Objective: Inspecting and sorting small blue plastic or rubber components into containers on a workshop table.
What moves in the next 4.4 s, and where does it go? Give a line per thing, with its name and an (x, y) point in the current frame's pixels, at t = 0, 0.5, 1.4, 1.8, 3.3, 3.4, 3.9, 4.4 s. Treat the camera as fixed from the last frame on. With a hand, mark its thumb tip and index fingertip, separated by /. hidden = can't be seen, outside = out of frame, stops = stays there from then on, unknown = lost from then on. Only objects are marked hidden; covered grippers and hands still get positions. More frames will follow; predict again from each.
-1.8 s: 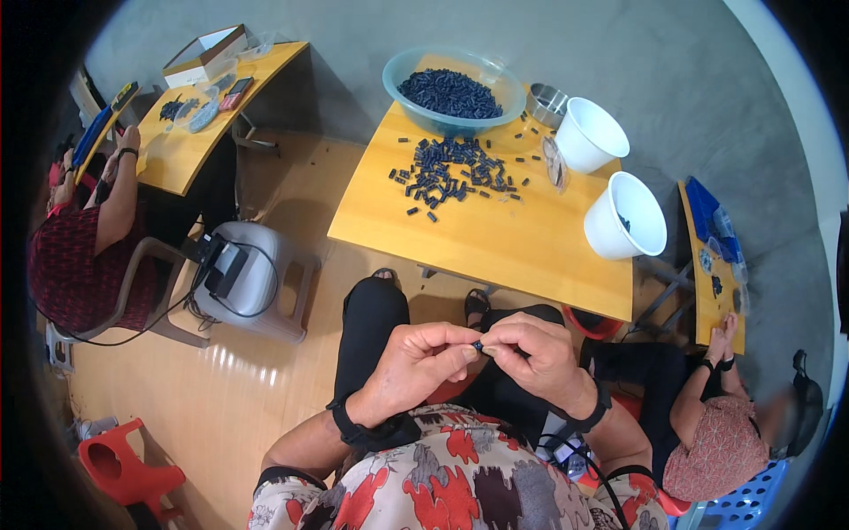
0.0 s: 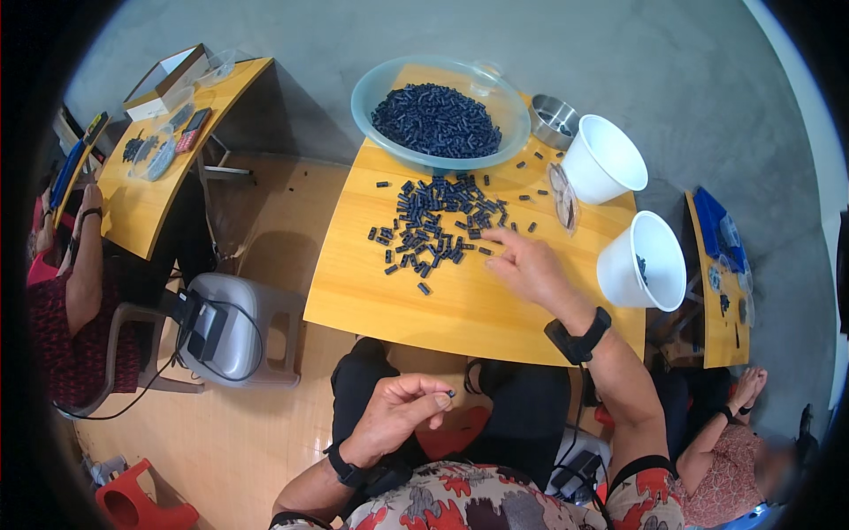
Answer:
small dark blue plastic sleeve: (450, 394) (449, 388) (440, 382) (440, 382) (497, 457) stops
left hand: (442, 399)/(449, 397) (439, 394)/(446, 392) (430, 388)/(438, 385) (431, 389)/(437, 387) (481, 468)/(493, 455) stops
right hand: (494, 261)/(489, 236) (510, 244)/(509, 233) (491, 240)/(478, 226) (463, 231)/(459, 219) (506, 458)/(509, 447) (515, 459)/(516, 450) (507, 460)/(505, 454) (508, 460)/(509, 448)

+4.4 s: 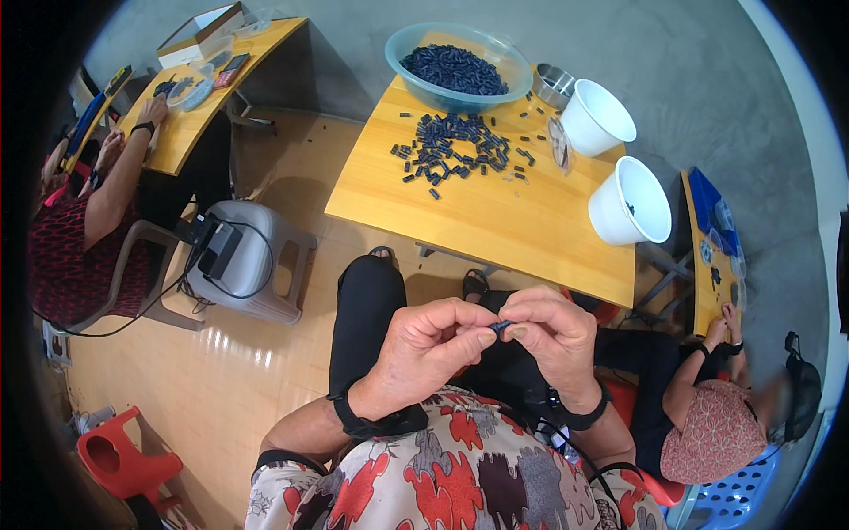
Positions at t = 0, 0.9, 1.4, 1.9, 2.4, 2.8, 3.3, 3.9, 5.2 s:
small dark blue plastic sleeve: (495, 327) (492, 336) (491, 337) (482, 339) (485, 332) (483, 336) (483, 334) (481, 326) hidden
small dark blue plastic insert: (504, 323) (510, 330) (511, 331) (504, 330) (498, 329) (497, 332) (496, 328) (485, 320) hidden
left hand: (483, 339)/(491, 330) (477, 346)/(492, 333) (476, 349)/(490, 337) (473, 346)/(484, 337) (471, 343)/(486, 329) (473, 349)/(487, 332) (471, 348)/(483, 333) (466, 333)/(478, 330) (472, 347)/(483, 352)
right hand: (505, 330)/(506, 313) (505, 333)/(514, 316) (511, 333)/(517, 320) (492, 340)/(496, 329) (496, 335)/(498, 313) (500, 332)/(500, 322) (498, 332)/(497, 320) (471, 343)/(487, 311) (464, 347)/(481, 327)

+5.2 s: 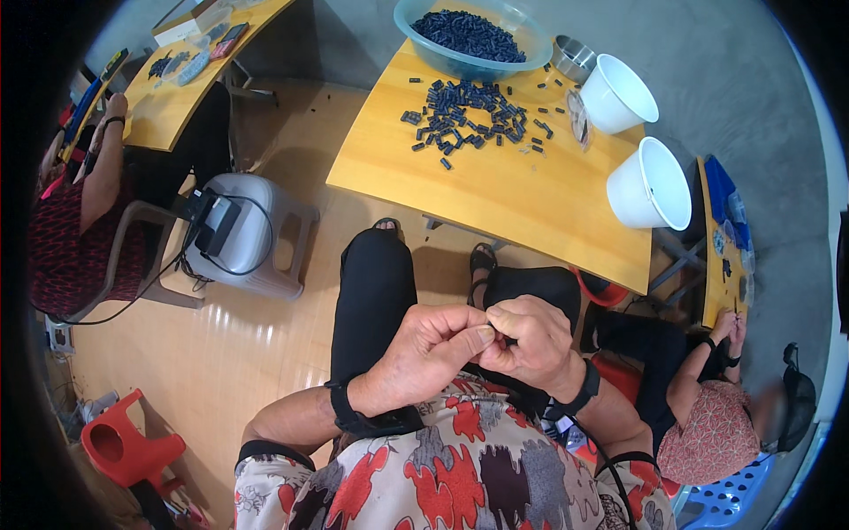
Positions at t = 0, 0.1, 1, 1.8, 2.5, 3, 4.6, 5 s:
small dark blue plastic sleeve: (537, 148) (537, 148) (537, 148) (538, 148) (531, 183) (506, 232) (479, 256) (478, 255)
left hand: (486, 334)/(497, 339) (483, 331)/(494, 336) (476, 287)/(489, 291) (459, 275)/(473, 281) (466, 255)/(479, 256) (482, 250)/(491, 235) (464, 266)/(473, 261) (463, 266)/(472, 261)
right hand: (476, 333)/(496, 313) (476, 329)/(491, 310) (645, 197)/(654, 179) (545, 157)/(545, 152) (534, 197)/(528, 188) (514, 246)/(516, 206) (539, 173)/(543, 173) (543, 176)/(546, 172)

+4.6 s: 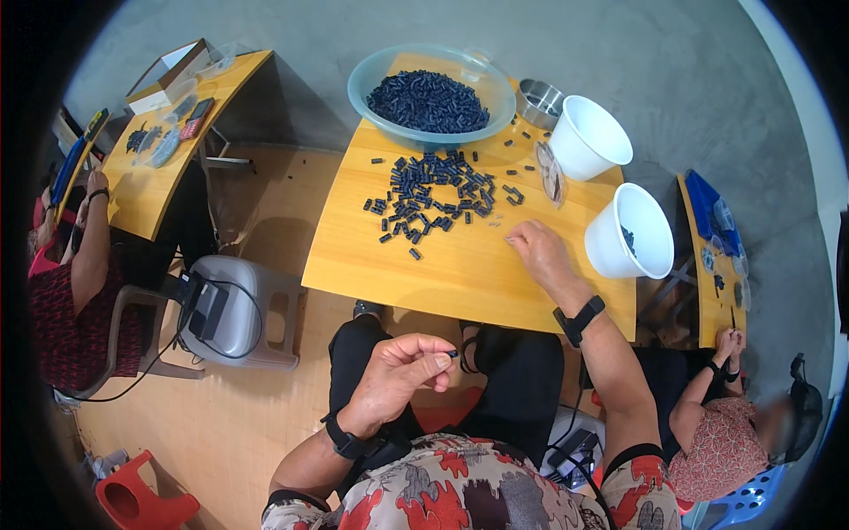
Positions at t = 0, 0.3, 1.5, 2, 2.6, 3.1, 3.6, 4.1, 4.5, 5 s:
small dark blue plastic sleeve: (452, 354) (452, 353) (470, 403) (478, 418) (475, 413) (473, 412) (457, 391) (435, 372) (419, 358) (414, 350)
tiny metal spring: (508, 241) (509, 242) (479, 389) (481, 393) (484, 398) hidden hidden hidden hidden hidden
left hand: (441, 359)/(449, 353) (440, 360)/(448, 352) (456, 401)/(467, 388) (463, 410)/(476, 402) (459, 406)/(477, 401) (459, 406)/(473, 401) (448, 389)/(460, 387) unknown
right hand: (513, 240)/(517, 238) (517, 242)/(520, 237) (489, 396)/(488, 388) (493, 404)/(493, 400) (493, 406)/(493, 392) (486, 404)/(487, 400) (472, 385)/(470, 379) (457, 306)/(458, 301) (444, 237)/(447, 234) (468, 223)/(467, 210)

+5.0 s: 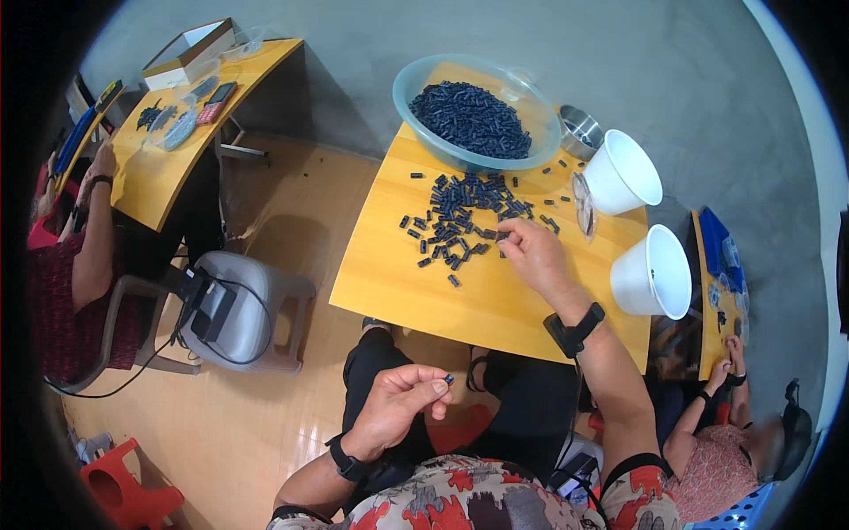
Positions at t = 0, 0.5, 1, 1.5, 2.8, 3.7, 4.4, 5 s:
small dark blue plastic sleeve: (448, 380) (454, 372) (454, 370) (453, 368) (457, 360) (466, 361) (506, 413) (515, 425)
small dark blue plastic insert: hidden hidden hidden hidden hidden (520, 230) (524, 317) (522, 419)
left hand: (437, 386)/(446, 382) (443, 377)/(450, 377) (444, 375)/(451, 375) (442, 372)/(449, 372) (447, 367)/(456, 363) (455, 366)/(463, 365) (491, 420)/(502, 415) (505, 432)/(512, 428)
right hand: (503, 249)/(502, 236) (539, 231)/(536, 221) (524, 230)/(523, 227) (550, 222)/(548, 218) (524, 207)/(521, 203) (528, 239)/(521, 232) unknown

